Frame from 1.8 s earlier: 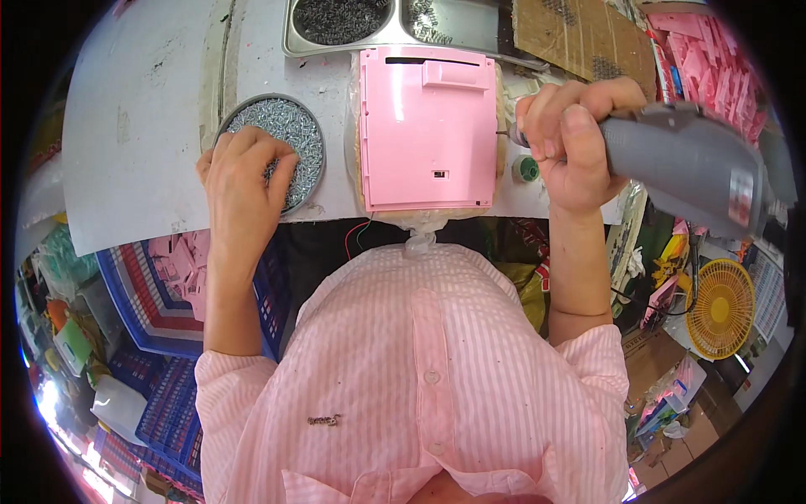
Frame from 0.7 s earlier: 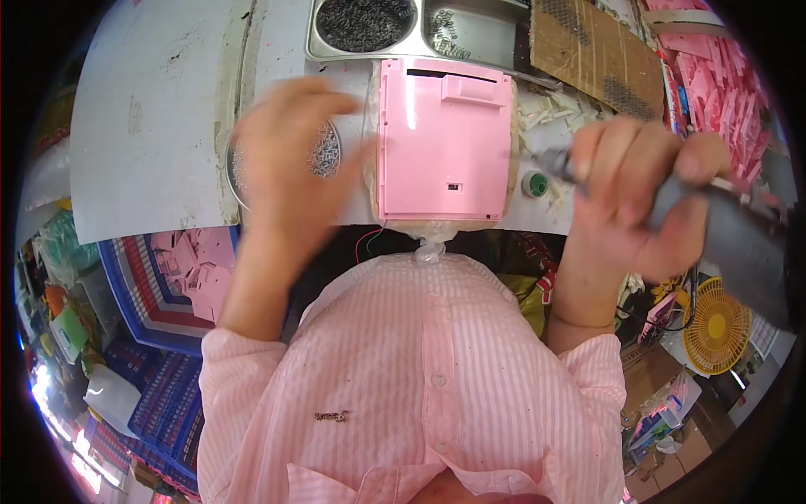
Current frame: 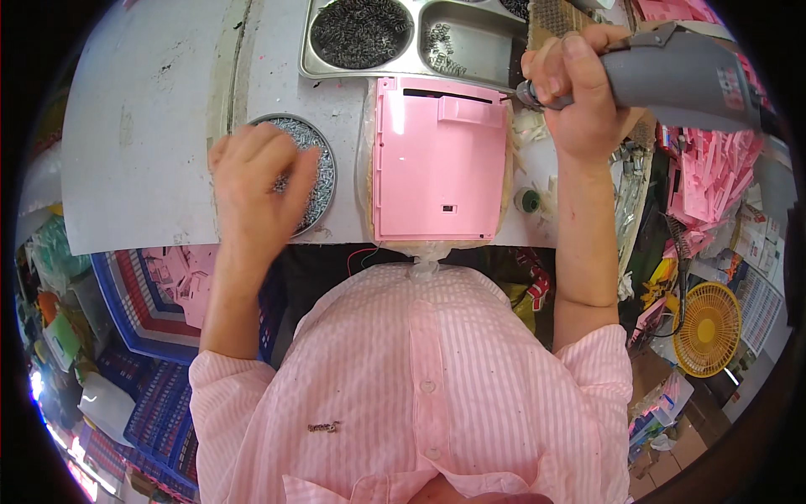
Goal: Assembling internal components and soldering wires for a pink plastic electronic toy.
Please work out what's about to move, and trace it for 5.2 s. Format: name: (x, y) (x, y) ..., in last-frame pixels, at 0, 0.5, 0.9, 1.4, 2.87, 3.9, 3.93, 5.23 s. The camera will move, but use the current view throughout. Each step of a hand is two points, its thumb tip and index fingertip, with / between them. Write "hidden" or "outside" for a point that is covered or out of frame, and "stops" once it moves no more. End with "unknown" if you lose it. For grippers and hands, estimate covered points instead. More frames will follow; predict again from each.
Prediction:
gray electric screwdriver: (657, 78) (661, 182) (613, 60) outside (483, 79) (483, 334) (479, 330) (722, 98)
closed pink toy panel: (440, 161) (440, 161) (440, 161) (440, 161) (440, 161) (440, 161) (440, 144) hidden
left hand: (308, 157)/(300, 159) (409, 178)/(412, 171) (317, 167)/(304, 158) (295, 159)/(280, 170) (326, 169)/(307, 173) (366, 134)/(380, 95) (393, 129)/(409, 95) (116, 198)/(91, 208)
right hand: (572, 45)/(574, 52) (649, 211)/(597, 123) (553, 27)/outside (393, 1)/(405, 5) (342, 111)/(366, 89) (355, 312)/(395, 274) (357, 308)/(395, 271) (678, 102)/(710, 49)

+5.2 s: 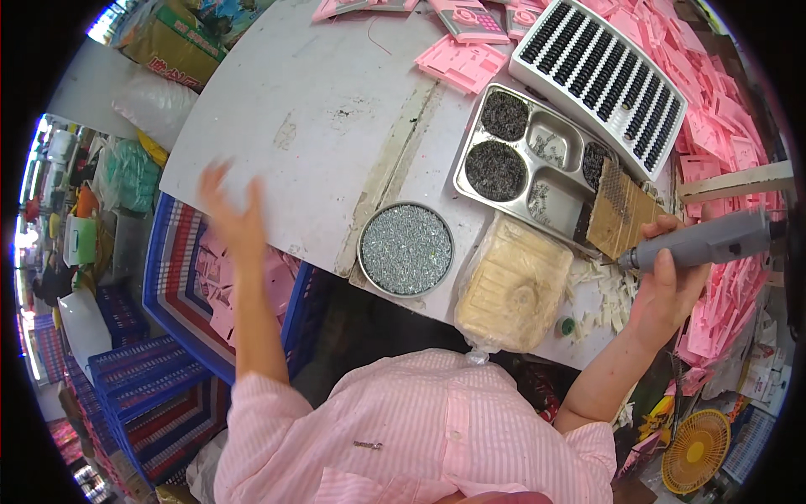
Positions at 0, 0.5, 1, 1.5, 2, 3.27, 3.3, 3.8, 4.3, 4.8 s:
gray electric screwdriver: (699, 242) (699, 205) (699, 205) (699, 205) (699, 205) (699, 205) (699, 205) (699, 205) (699, 205) hidden
pink toy panel with circuit board and wires: (470, 20) (439, 7) (578, 186) (520, 289) (523, 284) stops
left hand: (257, 181)/(231, 169) (458, 7)/(416, 1) (521, 245)/(560, 235) (475, 336)/(487, 331) (507, 346)/(521, 332) (452, 342)/(457, 330) (456, 337)/(461, 326) (461, 334)/(466, 325) (460, 331)/(467, 323) (459, 327)/(467, 319)
right hand: (665, 251)/(699, 210) (666, 264)/(722, 249) (579, 202)/(547, 170) (545, 296)/(555, 302) (513, 384)/(533, 364) (461, 329)/(475, 319) (463, 331)/(477, 319) (651, 150)/(655, 147) (666, 149)/(668, 143) (521, 329)/(531, 322)

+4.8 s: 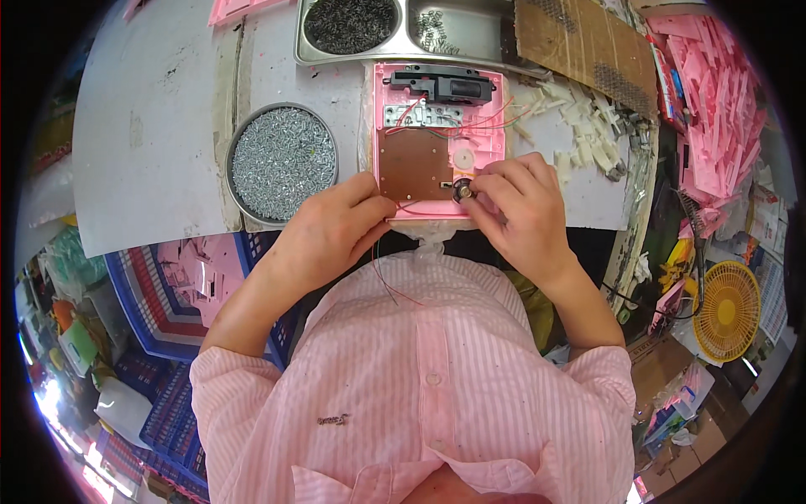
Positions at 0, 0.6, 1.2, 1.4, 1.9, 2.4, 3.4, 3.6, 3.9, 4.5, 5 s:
white plastic latch: hidden hidden (606, 122) (596, 111) (579, 109) (596, 151) (550, 168) (502, 168) (487, 161) (479, 162) (479, 162)
left hand: (387, 226)/(390, 213) (408, 154)/(410, 137) (453, 31)/(454, 29) (452, 24)/(451, 19) (494, 42)/(483, 24) (490, 23)/(491, 16) (461, 200)/(469, 167) (443, 219)/(463, 178) (441, 220)/(462, 175) (444, 221)/(474, 159) (450, 216)/(480, 157)
right hand: (472, 200)/(481, 187) (527, 131)/(534, 118) (592, 127)/(595, 117) (583, 125)/(595, 112) (563, 120)/(577, 113) (570, 147)/(581, 136) (546, 191)/(545, 164) (514, 181)/(518, 159) (500, 174)/(502, 150) (536, 163)/(537, 141) (619, 172)/(624, 159)

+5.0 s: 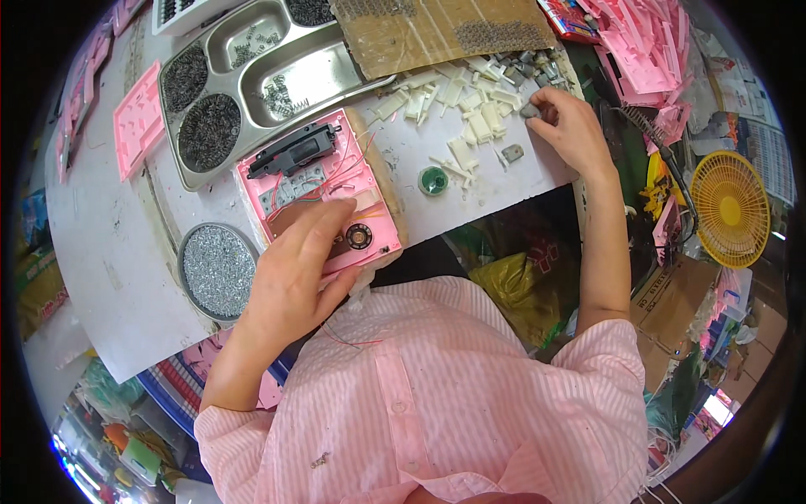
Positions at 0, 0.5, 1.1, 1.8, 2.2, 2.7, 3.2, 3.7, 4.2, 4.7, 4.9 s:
small gray metal motor: (530, 111) (454, 197) (514, 120) (445, 172) (425, 195) (384, 232) (380, 258) (383, 248) (423, 185) (361, 165) (354, 164)
left hand: (354, 264)/(346, 203) (428, 212)/(419, 203) (390, 40)/(385, 34) (340, 229)/(345, 211) (367, 259)/(359, 231) (371, 261)/(347, 223) (359, 266)/(346, 260) (359, 255)/(342, 236) (350, 168)/(340, 162) (293, 210)/(287, 202) (294, 208)/(288, 202)
right hand: (538, 121)/(540, 104) (457, 209)/(447, 180) (499, 139)/(503, 97) (456, 184)/(434, 156) (427, 221)/(407, 175) (393, 256)/(368, 209) (387, 267)/(376, 250) (394, 255)/(383, 242) (433, 195)/(433, 176) (374, 173)/(367, 150) (365, 170)/(361, 148)

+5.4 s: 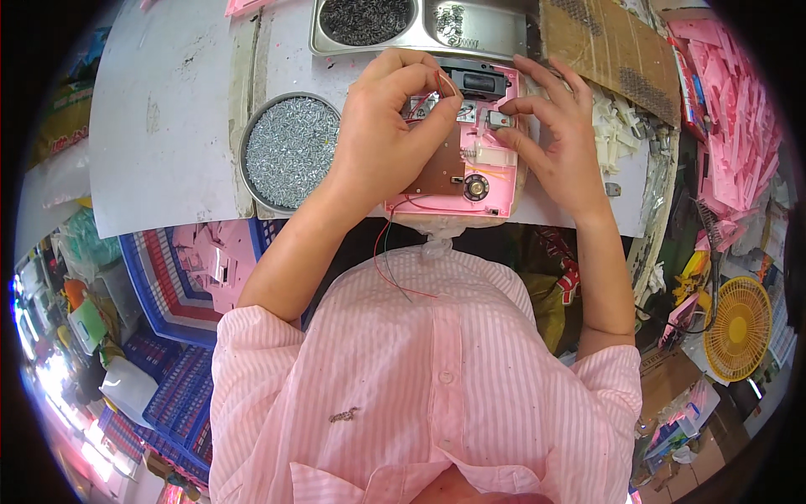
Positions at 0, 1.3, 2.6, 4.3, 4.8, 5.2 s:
small gray metal motor: (500, 120) (499, 121) (616, 176) (575, 156) (561, 171) (537, 180)
left hand: (452, 106)/(446, 96) (459, 116)/(465, 107) (637, 2)/outside outside (447, 61)/(465, 58) (461, 174)/(470, 164)
right hand: (506, 130)/(511, 111) (513, 131)/(517, 112) (598, 191)/(620, 164) (564, 174)/(580, 145) (549, 188)/(564, 153) (528, 203)/(541, 163)

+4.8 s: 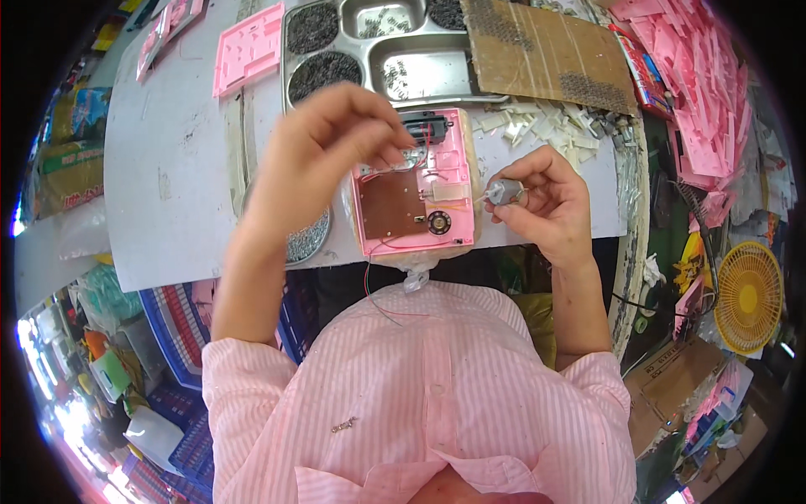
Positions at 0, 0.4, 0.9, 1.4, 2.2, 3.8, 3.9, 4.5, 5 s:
small gray metal motor: (505, 192) (479, 206) (471, 219) (495, 212) (526, 209) (476, 230) (474, 229) (465, 242) (460, 249)
left hand: (376, 125)/(392, 118) (413, 215)/(418, 205) (438, 229)/(435, 220) (413, 229)/(415, 215) (402, 233)/(404, 222) (441, 248)/(438, 217) (442, 247)/(437, 213) (437, 251)/(433, 228) (434, 261)/(426, 245)
right hand: (497, 210)/(504, 175) (475, 229)/(481, 189) (459, 238)/(468, 195) (512, 225)/(477, 177) (537, 224)/(526, 180) (484, 247)/(468, 200) (480, 248)/(462, 202) (462, 264)/(462, 219) (451, 263)/(457, 235)

